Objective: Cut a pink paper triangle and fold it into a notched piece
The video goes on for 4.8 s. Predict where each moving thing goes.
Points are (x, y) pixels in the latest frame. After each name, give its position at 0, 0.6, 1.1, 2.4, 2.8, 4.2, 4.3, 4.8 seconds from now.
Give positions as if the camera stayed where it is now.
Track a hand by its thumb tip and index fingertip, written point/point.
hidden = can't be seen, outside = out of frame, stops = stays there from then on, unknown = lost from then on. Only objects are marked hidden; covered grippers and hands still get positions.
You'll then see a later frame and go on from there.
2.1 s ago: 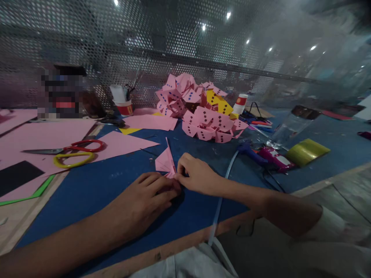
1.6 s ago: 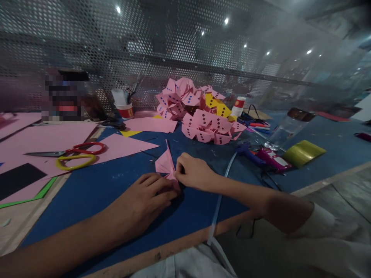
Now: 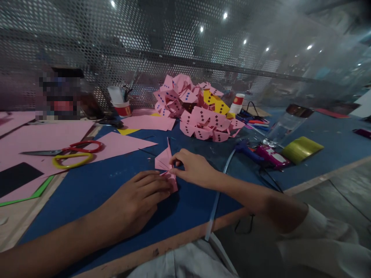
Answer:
folded pink paper piece: (168, 171) (168, 171) (169, 167) (153, 155) (151, 159) (157, 155) stops
left hand: (158, 196)/(176, 192) (156, 195)/(173, 195) (163, 198)/(180, 193) (162, 173)/(164, 169) (159, 168)/(158, 174) (160, 174)/(153, 170) (160, 174)/(154, 169) (162, 177)/(155, 172)
right hand: (171, 170)/(171, 165) (172, 169)/(171, 165) (181, 157)/(170, 154) (173, 160)/(172, 159) (167, 169)/(167, 168) (169, 178)/(162, 176) stops

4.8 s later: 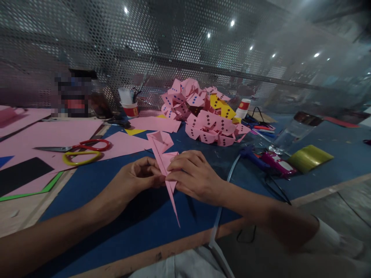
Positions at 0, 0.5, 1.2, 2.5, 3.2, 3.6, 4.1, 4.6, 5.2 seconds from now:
folded pink paper piece: (163, 157) (162, 156) (161, 156) (158, 150) (156, 156) (156, 155) (157, 157) stops
left hand: (167, 178)/(160, 173) (166, 179)/(158, 172) (171, 180)/(160, 175) (166, 168)/(162, 171) (168, 173)/(167, 171) (168, 173)/(166, 175) (169, 173)/(167, 175) (168, 172)/(168, 175) (168, 172)/(165, 180)
right hand: (175, 181)/(167, 179) (174, 181)/(168, 181) (171, 183)/(168, 180) (170, 169)/(179, 151) (165, 178)/(162, 175) (167, 178)/(170, 180) (168, 180)/(170, 183) (166, 176)/(168, 184) (168, 183)/(167, 183)

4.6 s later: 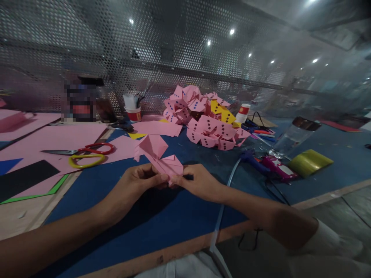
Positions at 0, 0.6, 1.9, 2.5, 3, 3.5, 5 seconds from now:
folded pink paper piece: (159, 160) (161, 162) (179, 191) (173, 190) stops
left hand: (170, 175)/(170, 179) (170, 175)/(167, 183) (181, 197)/(172, 198) (175, 185)/(168, 196) (173, 185)/(164, 198) stops
right hand: (168, 179)/(169, 188) (169, 186)/(169, 186) (183, 158)/(187, 164) (179, 160)/(185, 167) (180, 161)/(185, 169) (176, 166)/(183, 172) (180, 160)/(198, 170)

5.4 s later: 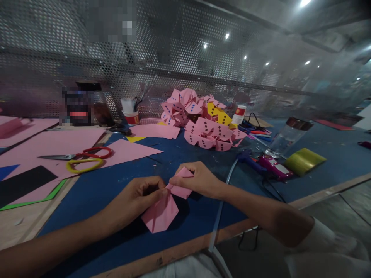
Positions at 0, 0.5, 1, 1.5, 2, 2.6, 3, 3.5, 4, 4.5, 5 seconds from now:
folded pink paper piece: (169, 194) (169, 192) (169, 189) (172, 180) (173, 173) (174, 173) (173, 173) (175, 171) (176, 171) (174, 172) (168, 184)
left hand: (171, 189)/(162, 202) (169, 186)/(161, 199) (169, 184)/(160, 196) (172, 181)/(167, 192) (171, 180)/(159, 190) (169, 176)/(162, 189) (169, 176)/(164, 189) (169, 175)/(166, 185) (168, 175)/(173, 173) (165, 175)/(169, 176) (169, 180)/(167, 188)
right hand: (168, 185)/(175, 183) (176, 165)/(195, 174) (179, 161)/(196, 172) (177, 164)/(192, 173) (181, 157)/(194, 168) (178, 162)/(186, 168) (178, 163)/(186, 169) (180, 160)/(188, 168) (180, 158)/(189, 167) (178, 163)/(187, 169) (170, 176)/(176, 177)

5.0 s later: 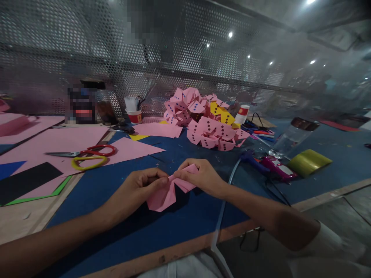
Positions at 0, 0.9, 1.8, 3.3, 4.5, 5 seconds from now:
folded pink paper piece: (171, 182) (170, 181) (171, 168) (166, 194) (170, 160) (173, 163)
left hand: (171, 178)/(169, 186) (170, 179)/(164, 188) (166, 166)/(166, 173) (165, 170)/(165, 156) (148, 146)/(159, 144) (161, 157)/(159, 162)
right hand: (173, 175)/(179, 176) (182, 160)/(198, 171) (187, 153)/(202, 165) (181, 162)/(178, 160) (187, 155)/(189, 157) (188, 154)/(188, 158)

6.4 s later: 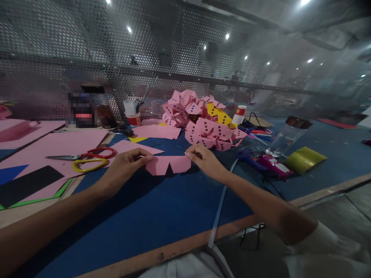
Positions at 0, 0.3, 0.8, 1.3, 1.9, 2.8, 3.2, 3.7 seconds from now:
folded pink paper piece: (169, 161) (170, 161) (169, 169) (167, 165) (161, 166) (160, 166) stops
left hand: (155, 156)/(153, 160) (151, 150)/(153, 157) (172, 171)/(171, 160) (164, 166)/(169, 163) (171, 167)/(172, 167) (169, 164)/(168, 165) (173, 167)/(172, 168) (169, 165)/(169, 166)
right hand: (188, 153)/(187, 157) (188, 153)/(187, 157) (179, 162)/(179, 164) (180, 162)/(179, 162) (176, 165)/(177, 167) (179, 159)/(176, 165) (175, 165)/(176, 169) (177, 163)/(175, 163)

